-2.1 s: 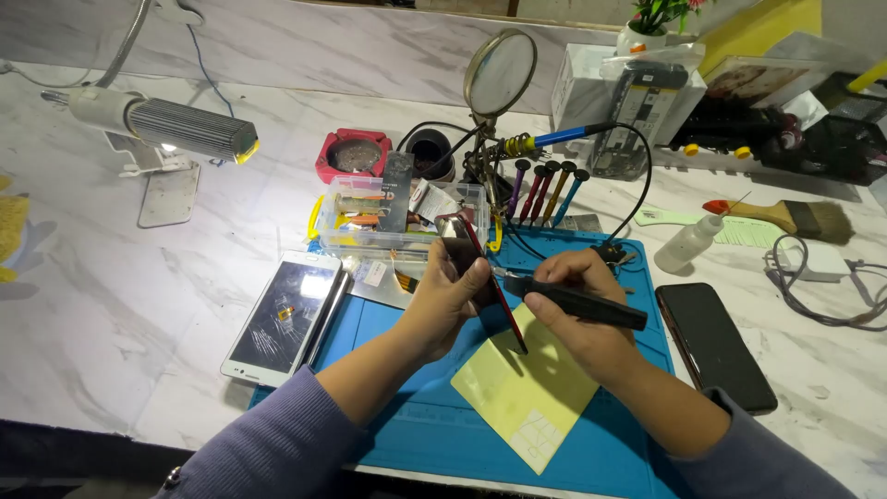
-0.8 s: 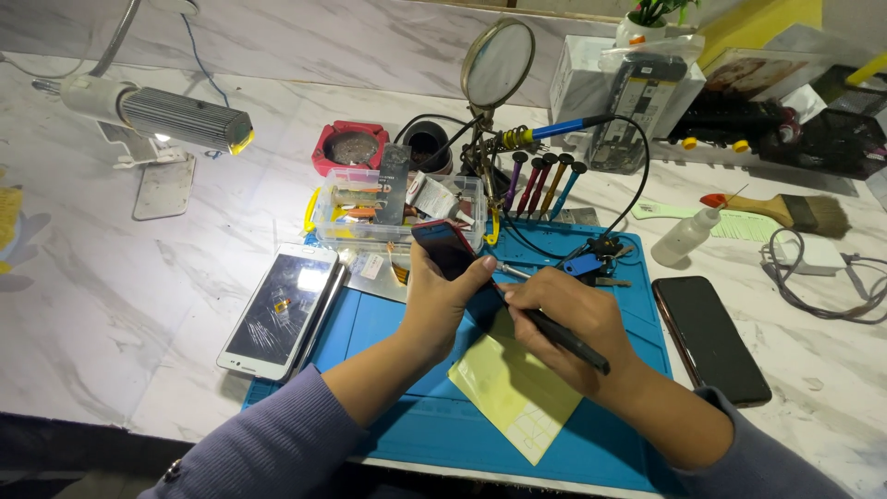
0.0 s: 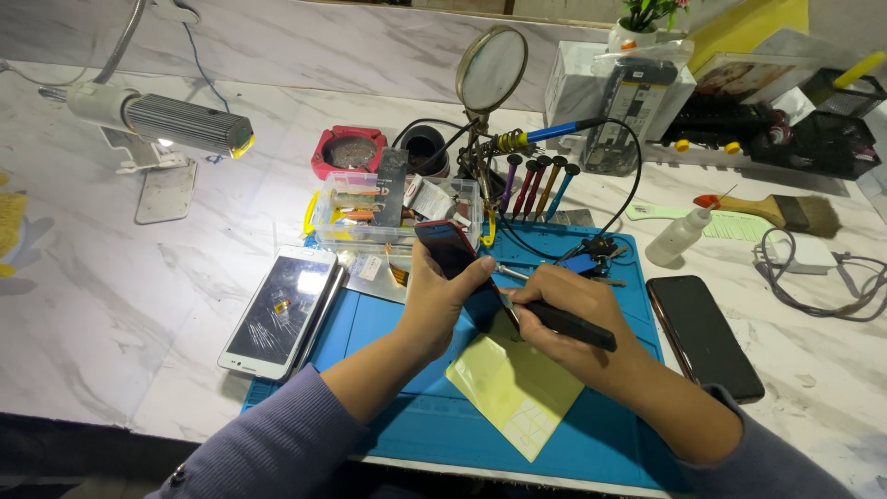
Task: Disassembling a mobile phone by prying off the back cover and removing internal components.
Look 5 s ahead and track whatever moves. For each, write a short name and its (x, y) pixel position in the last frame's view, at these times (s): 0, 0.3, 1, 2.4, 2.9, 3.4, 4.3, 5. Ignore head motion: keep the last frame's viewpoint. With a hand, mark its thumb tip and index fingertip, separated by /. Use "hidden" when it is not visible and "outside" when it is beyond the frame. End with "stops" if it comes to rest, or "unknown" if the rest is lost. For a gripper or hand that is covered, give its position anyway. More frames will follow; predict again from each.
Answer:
smartphone body: (466, 277) (469, 273) (480, 274) (430, 306) (440, 307) (469, 289) (471, 293) (474, 294)
red phone back cover: (477, 270) (485, 271) (500, 265) (435, 306) (444, 307) (478, 285) (483, 280) (489, 280)
black-handled pry tool: (561, 322) (565, 299) (577, 296) (554, 310) (544, 314) (554, 307) (559, 315) (569, 303)
left hand: (495, 258)/(458, 238) (455, 234)/(458, 231) (482, 250)/(466, 225) (411, 223)/(447, 258) (417, 227)/(455, 243) (443, 234)/(444, 210) (485, 257)/(442, 230) (497, 268)/(449, 230)
right hand: (519, 302)/(512, 302) (525, 282)/(522, 274) (536, 271)/(531, 269) (518, 293)/(509, 288) (505, 299)/(499, 294) (515, 294)/(510, 280) (515, 296)/(513, 285) (526, 297)/(524, 285)

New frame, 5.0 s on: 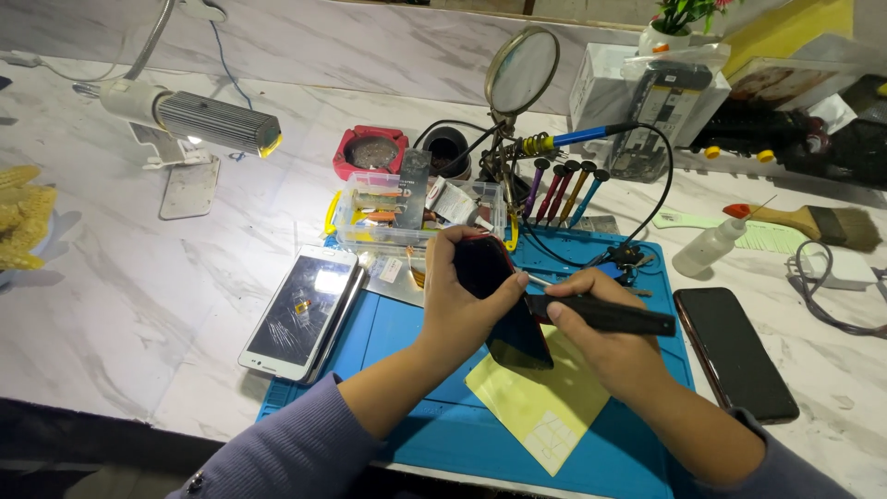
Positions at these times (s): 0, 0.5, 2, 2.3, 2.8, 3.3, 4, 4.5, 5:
smartphone body: (502, 302) (492, 293) (492, 296) (486, 296) (492, 291) (524, 316) (521, 318) (522, 320) (516, 312)
red phone back cover: (517, 288) (507, 286) (509, 287) (502, 286) (507, 282) (540, 299) (531, 295) (531, 297) (523, 288)
black-handled pry tool: (600, 315) (595, 329) (589, 345) (576, 361) (614, 327) (623, 321) (608, 340) (606, 338) (593, 313)
left hand: (526, 276)/(476, 235) (505, 262)/(462, 235) (509, 266)/(463, 242) (493, 261)/(453, 241) (498, 259)/(461, 234) (549, 300)/(512, 243) (535, 306)/(505, 265) (536, 307)/(502, 263) (531, 300)/(492, 253)
right hand: (554, 307)/(552, 294) (546, 311)/(544, 301) (543, 327)/(542, 329) (548, 342)/(532, 339) (567, 307)/(560, 298) (568, 303)/(564, 279) (553, 310)/(555, 299) (550, 309)/(551, 296) (539, 280)/(540, 273)

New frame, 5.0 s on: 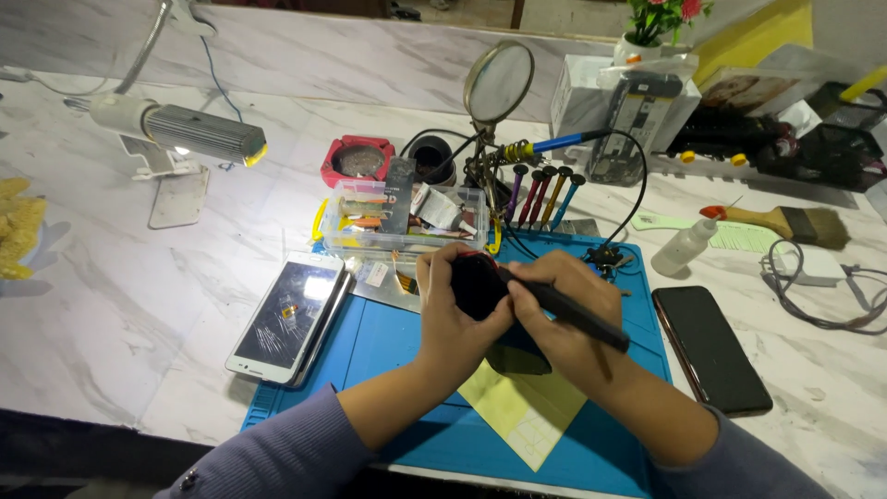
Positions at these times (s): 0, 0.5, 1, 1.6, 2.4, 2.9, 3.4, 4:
smartphone body: (496, 312) (490, 309) (503, 317) (498, 318) (492, 310) (484, 291) (475, 297) (473, 291)
red phone back cover: (502, 288) (498, 287) (516, 300) (507, 296) (501, 287) (488, 270) stops
black-handled pry tool: (565, 309) (549, 327) (581, 306) (575, 324) (562, 335) (594, 307) (576, 315) (558, 324)
left hand: (510, 300)/(472, 255) (510, 295)/(473, 252) (524, 296)/(481, 252) (520, 305)/(479, 259) (510, 303)/(474, 257) (514, 300)/(487, 256) (494, 278)/(481, 250) (490, 268)/(472, 245)
right hand: (514, 279)/(515, 272) (502, 283)/(499, 273) (531, 282)/(530, 274) (521, 289)/(522, 281) (507, 292)/(507, 285) (535, 276)/(537, 267) (528, 278)/(530, 272) (505, 288)/(508, 281)

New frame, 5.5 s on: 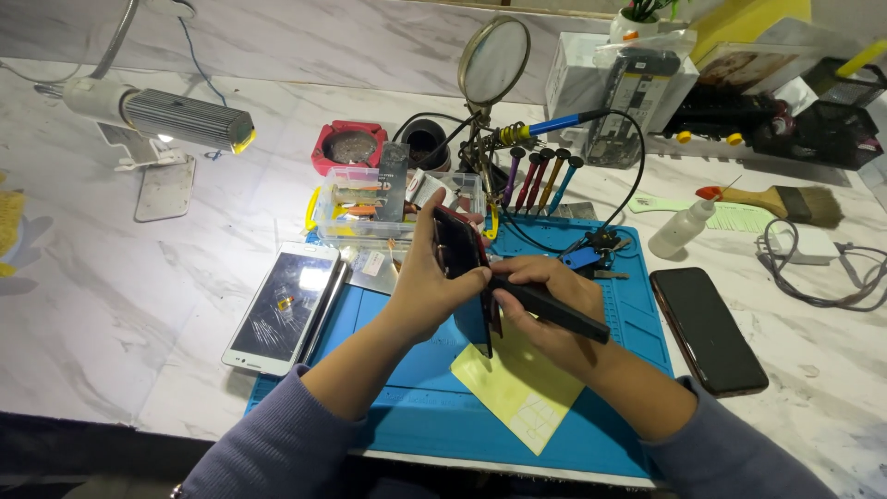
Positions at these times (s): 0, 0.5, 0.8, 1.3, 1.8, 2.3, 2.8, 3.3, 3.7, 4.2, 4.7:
smartphone body: (464, 277) (473, 266) (487, 271) (488, 274) (499, 284) (500, 285) (496, 277) (502, 279) (472, 253) (450, 263) (427, 254)
red phone back cover: (484, 273) (483, 248) (497, 256) (498, 259) (508, 267) (508, 268) (509, 261) (517, 252) (504, 249) (501, 244) (517, 252)
black-handled pry tool: (550, 308) (620, 322) (620, 289) (617, 295) (614, 302) (611, 320) (554, 353) (590, 290) (586, 265) (577, 259) (609, 246)
left hand: (488, 272)/(444, 192) (503, 290)/(460, 200) (505, 299)/(475, 213) (502, 299)/(480, 219) (508, 306)/(493, 236) (509, 304)/(496, 242) (511, 301)/(490, 238) (506, 309)/(488, 206) (479, 277)/(468, 192) (426, 227)/(451, 224) (392, 211)/(415, 203)
right hand: (495, 289)/(515, 281) (566, 295)/(566, 288) (557, 274)/(555, 258) (549, 280)/(543, 266) (546, 282)/(537, 268) (541, 291)/(534, 280) (520, 296)/(505, 288) (542, 263)/(541, 249) (542, 249)/(535, 232) (540, 246)/(527, 230) (560, 237)/(544, 225)

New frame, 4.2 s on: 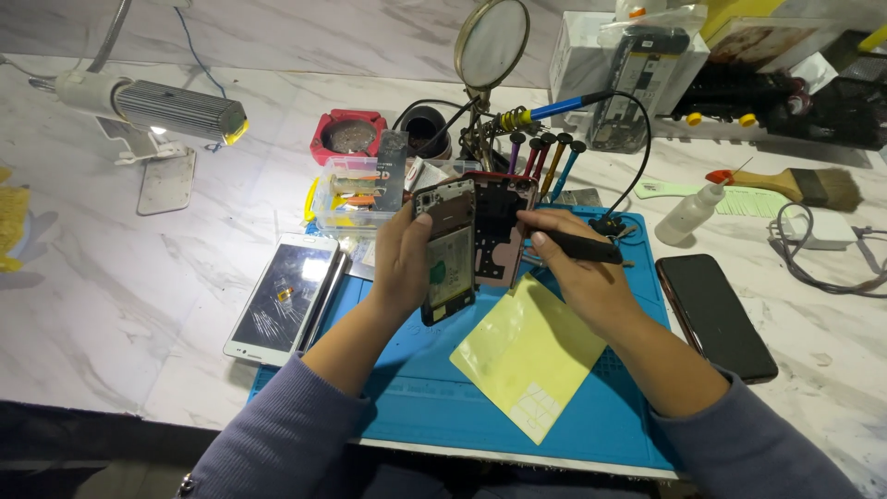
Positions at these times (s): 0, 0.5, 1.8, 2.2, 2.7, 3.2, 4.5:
smartphone body: (446, 251) (422, 242) (450, 268) (445, 262) (450, 273) (457, 285) (459, 291)
red phone back cover: (499, 231) (517, 238) (552, 345) stops
black-handled pry tool: (575, 245) (610, 231) (590, 256) (635, 229) (612, 246) stops
slim silver metal tool: (532, 259) (532, 259) (532, 259) (532, 259) (517, 259) (573, 212) (521, 275)
left hand: (421, 214)/(447, 212) (386, 199)/(409, 190) (417, 223)/(477, 223) (405, 224)/(433, 232) (426, 214)/(456, 217) (426, 223)/(481, 221) (446, 218)/(494, 211)
right hand: (538, 232)/(525, 216) (558, 223)/(542, 211) (577, 268)/(591, 278) (638, 246)/(645, 228) (534, 267)/(540, 260) (606, 218)/(616, 218) (522, 273)/(514, 265)

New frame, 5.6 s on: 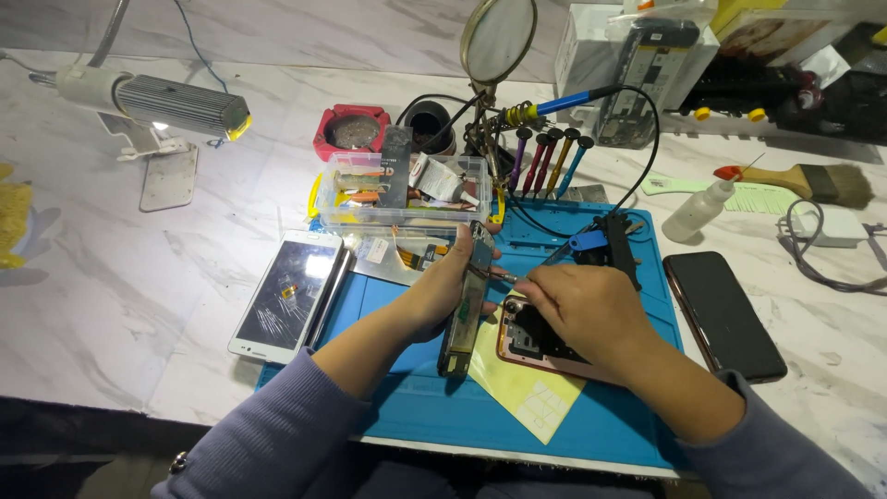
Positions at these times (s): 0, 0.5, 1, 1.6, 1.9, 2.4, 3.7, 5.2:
slim silver metal tool: (521, 283) (526, 285) (529, 288) (520, 292) (519, 289) (520, 291) (553, 271) (530, 278)
left hand: (458, 223)/(500, 226) (456, 218)/(509, 235) (466, 222)/(515, 241) (469, 225)/(517, 242) (468, 232)/(517, 249) (476, 229)/(512, 241) (444, 215)/(500, 202) (457, 222)/(501, 217)
right hand: (522, 282)/(531, 286) (523, 285)/(533, 274) (525, 281)/(531, 273) (529, 289)/(538, 284) (520, 289)/(535, 276) (527, 296)/(525, 289) (549, 289)/(542, 269) (530, 280)/(513, 267)

